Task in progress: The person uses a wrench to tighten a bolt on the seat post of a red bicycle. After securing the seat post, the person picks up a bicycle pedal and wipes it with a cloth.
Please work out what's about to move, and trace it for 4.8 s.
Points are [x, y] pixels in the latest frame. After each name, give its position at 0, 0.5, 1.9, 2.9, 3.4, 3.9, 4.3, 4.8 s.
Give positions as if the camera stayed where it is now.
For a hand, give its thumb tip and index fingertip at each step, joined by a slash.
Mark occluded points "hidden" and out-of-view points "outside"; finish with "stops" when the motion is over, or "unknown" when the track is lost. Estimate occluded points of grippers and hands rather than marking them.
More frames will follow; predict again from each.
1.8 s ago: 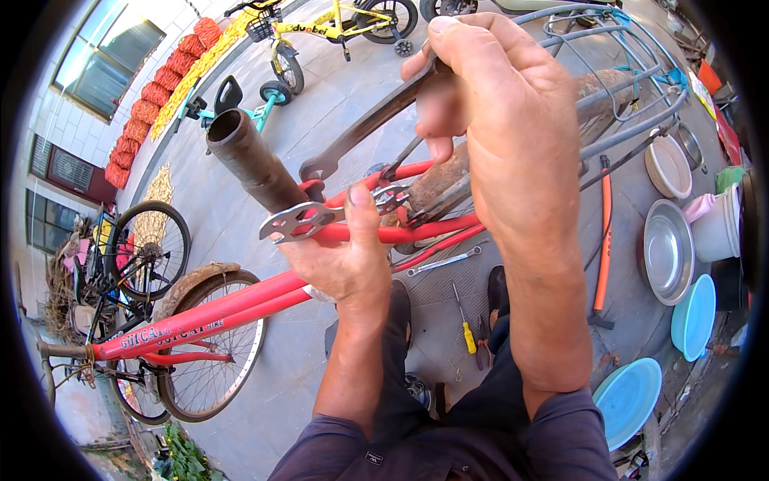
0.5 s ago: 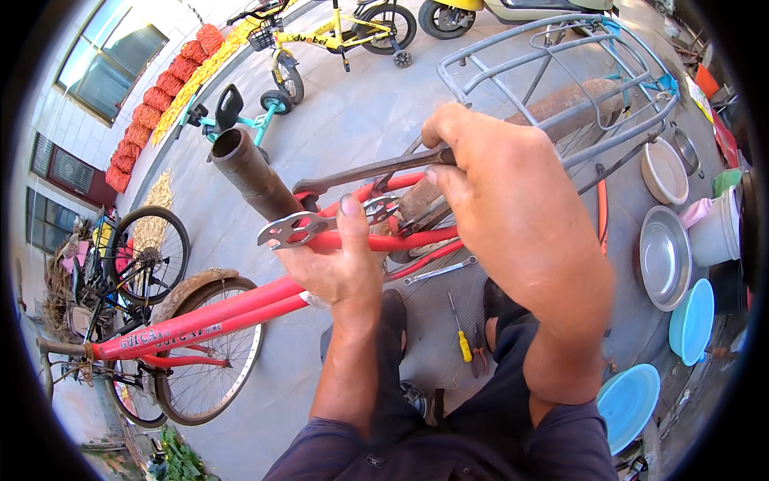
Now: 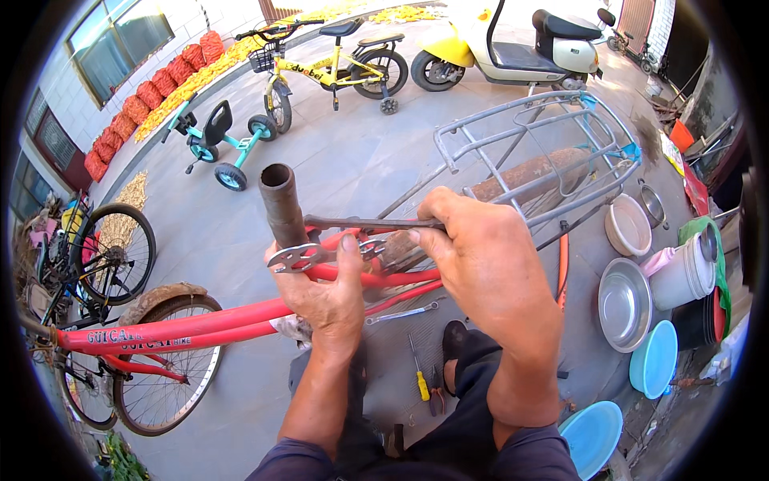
dark rusty open-end wrench: [373, 224] [378, 225] [373, 222] [349, 212] [360, 207] [373, 194] [408, 174] [387, 194]
flat silver multi-size spanner: [324, 254] [331, 251] [319, 252] [301, 250] [318, 247] stops
left hand: [345, 239]/[301, 232] [350, 238]/[304, 229] [334, 232]/[299, 235] [320, 229]/[289, 233] [340, 230]/[301, 231] [343, 233]/[297, 229] [335, 230]/[291, 225] [336, 231]/[292, 227]
right hand: [425, 233]/[434, 217] [411, 231]/[424, 226] [391, 216]/[398, 220] [363, 195]/[379, 199] [374, 186]/[389, 191] [401, 147]/[414, 159] [455, 123]/[459, 137] [412, 158]/[421, 172]

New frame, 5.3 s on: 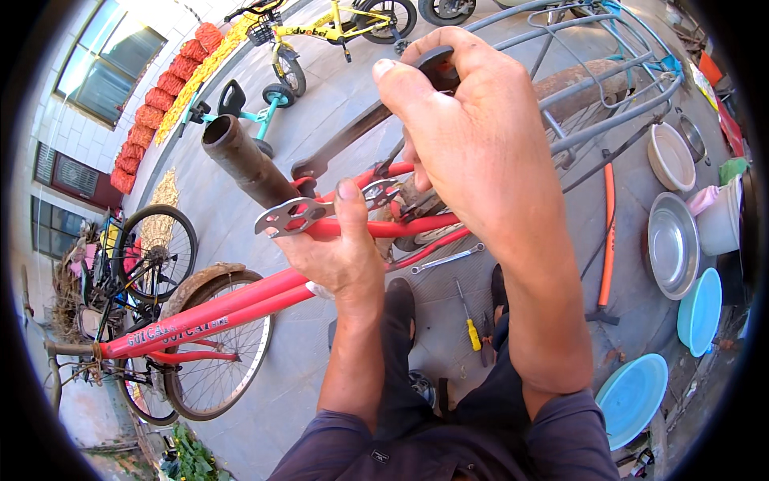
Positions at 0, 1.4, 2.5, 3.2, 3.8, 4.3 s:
dark rusty open-end wrench: [367, 120] [351, 132] [351, 133] [390, 99] [369, 121] [380, 141]
flat silver multi-size spanner: [326, 209] [347, 207] [351, 208] [336, 205] [333, 208] [329, 210]
left hand: [342, 181]/[300, 189] [365, 183]/[308, 185] [371, 184]/[312, 184] [358, 182]/[306, 187] [355, 184]/[306, 191] [349, 182]/[298, 189]
right hand: [384, 67]/[404, 82] [369, 73]/[377, 75] [356, 64]/[377, 71] [436, 11]/[432, 33] [411, 49]/[404, 69] [425, 102]/[444, 107]

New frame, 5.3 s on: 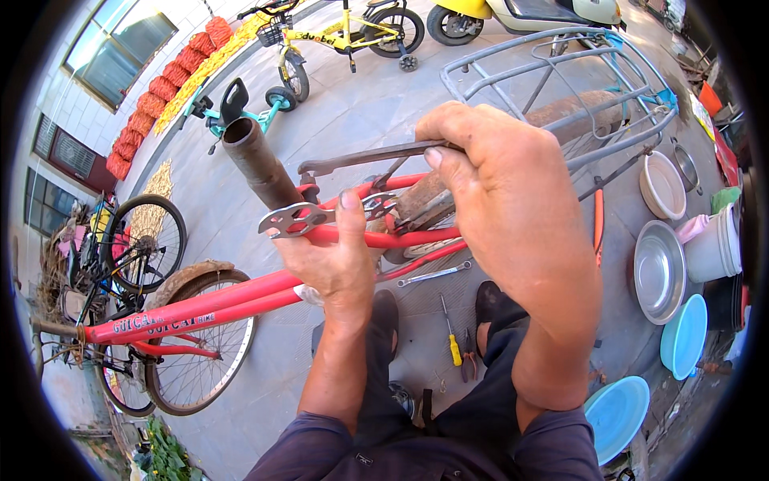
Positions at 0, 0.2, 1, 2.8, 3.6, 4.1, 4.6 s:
dark rusty open-end wrench: [379, 154] [380, 159] [353, 153] [342, 132] [346, 126] [332, 98] [333, 102]
flat silver multi-size spanner: [327, 216] [326, 215] [322, 216] [349, 209] [358, 204] [369, 194] [351, 206]
left hand: [346, 192]/[298, 190] [347, 191]/[294, 187] [339, 193]/[296, 196] [374, 195]/[313, 194] [382, 190]/[317, 188] [393, 188]/[320, 183] [380, 191]/[312, 186]
right hand: [445, 159]/[435, 136] [452, 155]/[439, 129] [390, 130]/[392, 113] [353, 77]/[367, 66] [367, 51]/[377, 45] [311, 45]/[332, 26] [331, 34]/[338, 21]

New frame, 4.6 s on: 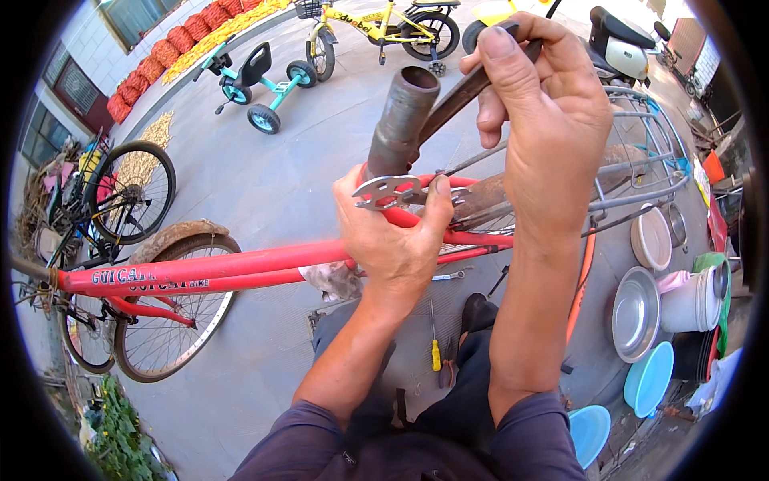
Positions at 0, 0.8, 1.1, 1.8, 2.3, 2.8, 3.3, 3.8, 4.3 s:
dark rusty open-end wrench: [466, 90] [445, 115] [480, 98] [491, 131] [485, 138] [478, 150] [472, 160] [459, 159] [447, 159]
flat silver multi-size spanner: [411, 192] [396, 198] [394, 198] [386, 195] [386, 195] [386, 195] [381, 196] stops
left hand: [441, 185]/[375, 163] [430, 184]/[370, 162] [428, 181]/[367, 162] [414, 177]/[355, 162] [413, 176]/[355, 165] [412, 175]/[360, 166] [409, 174]/[354, 166] [404, 175]/[352, 165] [400, 176]/[355, 172]
right hand: [500, 35]/[491, 23] [523, 88]/[519, 82] [566, 87]/[554, 84] [558, 98]/[537, 102] [549, 101]/[524, 108] [530, 133]/[524, 133] [520, 154]/[527, 148] [493, 149]/[508, 145] [470, 155]/[483, 150]

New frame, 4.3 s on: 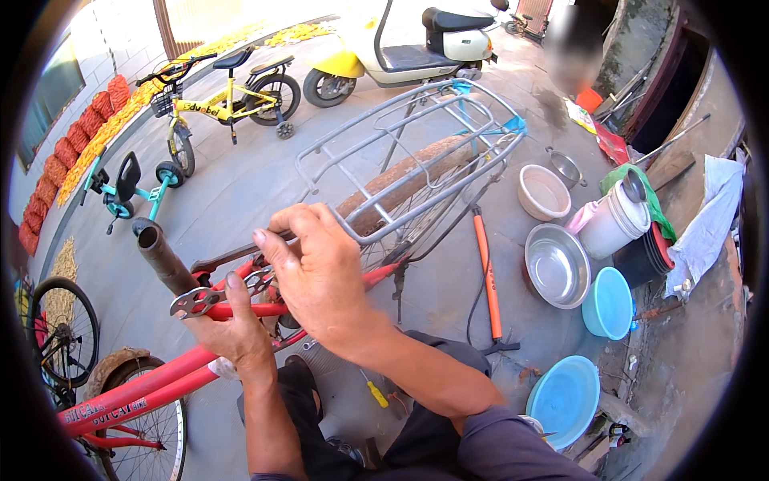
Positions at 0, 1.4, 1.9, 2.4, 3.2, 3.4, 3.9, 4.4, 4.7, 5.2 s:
dark rusty open-end wrench: [243, 251] [254, 245] [248, 240] [251, 243] [253, 237] [250, 233] [256, 226] [262, 240] [262, 250] [263, 246]
flat silver multi-size spanner: [220, 295] [227, 292] [228, 292] [232, 288] [226, 289] [226, 289] [234, 290] [239, 284] stops
left hand: [228, 273]/[198, 280] [239, 274]/[199, 274] [240, 273]/[205, 277] [248, 270]/[201, 271] [241, 268]/[201, 276] [240, 269]/[199, 276] [244, 271]/[208, 279] [251, 270]/[205, 272] stops
right hand: [261, 239]/[272, 229] [282, 249]/[292, 209] [283, 239]/[297, 218] [280, 222]/[298, 218] [279, 212]/[288, 211] [271, 202]/[283, 199] [271, 187]/[284, 191] [286, 209]/[297, 213] [288, 226]/[297, 230] [283, 215]/[298, 218]

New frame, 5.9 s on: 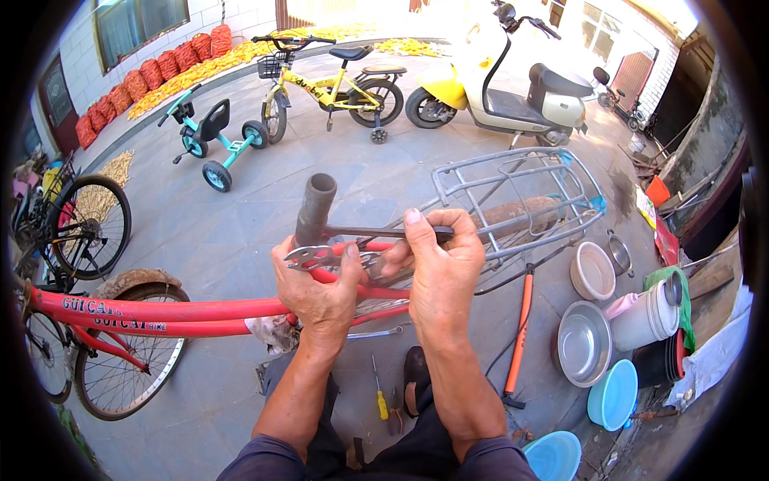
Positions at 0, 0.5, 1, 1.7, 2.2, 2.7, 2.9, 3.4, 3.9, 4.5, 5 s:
dark rusty open-end wrench: [384, 232] [381, 229] [381, 227] [390, 223] [395, 224] [390, 215] [382, 219] stops
right hand: [412, 210]/[422, 220] [410, 205]/[419, 217] [409, 200]/[416, 210] [433, 199]/[430, 200] [454, 190]/[449, 192] [446, 186]/[440, 191] [433, 188]/[429, 193] [422, 188]/[424, 194] [409, 192]/[424, 196] [402, 188]/[420, 188] [401, 185]/[421, 188]

